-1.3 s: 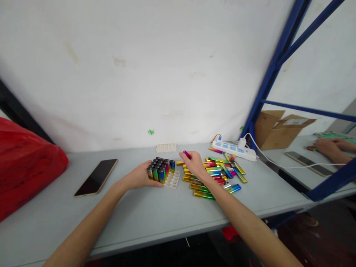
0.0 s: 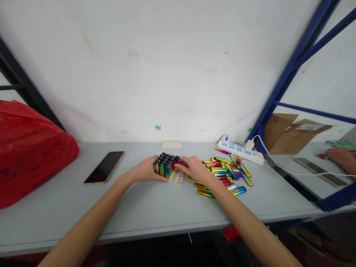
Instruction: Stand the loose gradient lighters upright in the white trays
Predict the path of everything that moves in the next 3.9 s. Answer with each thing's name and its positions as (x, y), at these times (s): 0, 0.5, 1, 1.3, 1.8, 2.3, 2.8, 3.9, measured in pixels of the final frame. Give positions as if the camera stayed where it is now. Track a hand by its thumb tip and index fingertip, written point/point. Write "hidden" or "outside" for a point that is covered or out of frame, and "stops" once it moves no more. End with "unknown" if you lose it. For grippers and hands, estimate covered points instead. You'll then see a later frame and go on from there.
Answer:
pink-gold gradient lighter: hidden hidden (189, 160) (190, 159) (190, 158) (197, 152) (190, 155) (177, 165)
right hand: (175, 166)/(181, 169) (180, 160)/(186, 166) (189, 163)/(190, 160) (190, 162)/(191, 160) (189, 158)/(188, 158) (197, 140)/(194, 148) (188, 146)/(192, 160) (174, 162)/(175, 160)

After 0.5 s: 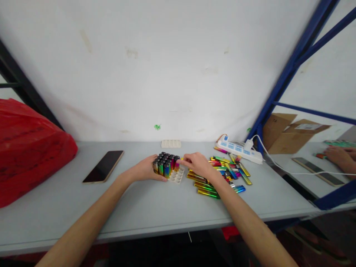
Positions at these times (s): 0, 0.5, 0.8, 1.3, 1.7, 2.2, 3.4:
pink-gold gradient lighter: hidden (188, 159) (189, 158) (189, 157) (196, 152) (189, 155) (176, 165)
right hand: (179, 160)/(186, 166) (189, 163)/(190, 159) (189, 162)/(190, 159) (189, 158)/(188, 157) (196, 140)/(194, 148) (187, 146)/(191, 159) (174, 162)/(175, 159)

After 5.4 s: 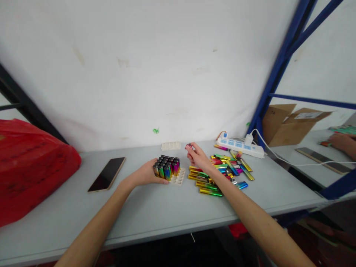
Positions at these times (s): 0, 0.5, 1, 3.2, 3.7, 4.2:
red-gold gradient lighter: (192, 148) (189, 156) (181, 158) (175, 171) stops
right hand: (185, 145)/(186, 150) (187, 149)/(190, 161) (178, 155)/(181, 159) (189, 154)/(188, 150) (189, 146)/(190, 159) (188, 145)/(182, 155)

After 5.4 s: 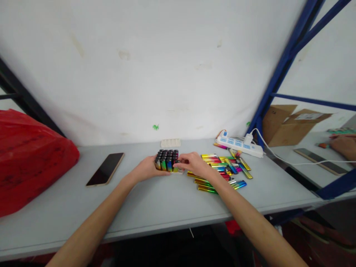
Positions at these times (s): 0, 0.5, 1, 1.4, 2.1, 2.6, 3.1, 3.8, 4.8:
green-gold gradient lighter: (175, 165) (170, 171) stops
silver-gold gradient lighter: hidden hidden (204, 154) (192, 144) (189, 150) (185, 151) (181, 159) (181, 163) (181, 163)
left hand: (170, 174)/(167, 163) (169, 173)/(166, 162) (165, 177)/(162, 166) stops
right hand: (172, 165)/(180, 168) (188, 148)/(189, 153) (208, 153)/(207, 154) (191, 145)/(190, 143) (183, 147)/(190, 158) (182, 150)/(183, 157) (179, 158)/(183, 163) (185, 155)/(185, 162) (190, 152)/(188, 150)

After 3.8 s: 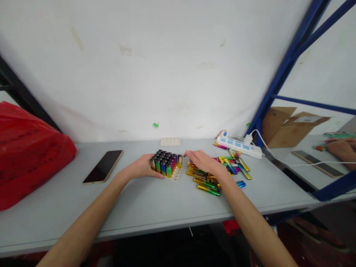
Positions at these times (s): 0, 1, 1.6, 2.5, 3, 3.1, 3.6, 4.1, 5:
red-gold gradient lighter: hidden (192, 150) (193, 144) (191, 151) (190, 151) (188, 149) (180, 160) (179, 163) (179, 163)
right hand: (185, 154)/(185, 161) (190, 151)/(188, 149) (193, 145)/(192, 139) (182, 148)/(190, 158) (182, 148)/(188, 157) (182, 148)/(185, 155) (176, 159)/(177, 158) (185, 150)/(185, 154) (195, 139)/(199, 139)

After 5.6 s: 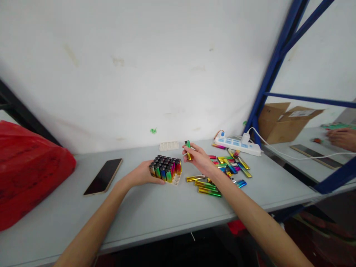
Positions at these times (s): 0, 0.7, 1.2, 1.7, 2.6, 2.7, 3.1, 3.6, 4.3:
green-gold gradient lighter: (189, 151) (191, 154) (182, 153) (178, 169) stops
right hand: (184, 147)/(184, 148) (184, 152)/(191, 161) (178, 154)/(179, 157) (174, 167)/(173, 165) (175, 166)/(177, 165) (174, 167)/(175, 166) (174, 168)/(175, 167) (175, 167)/(176, 165) (208, 152)/(205, 151)

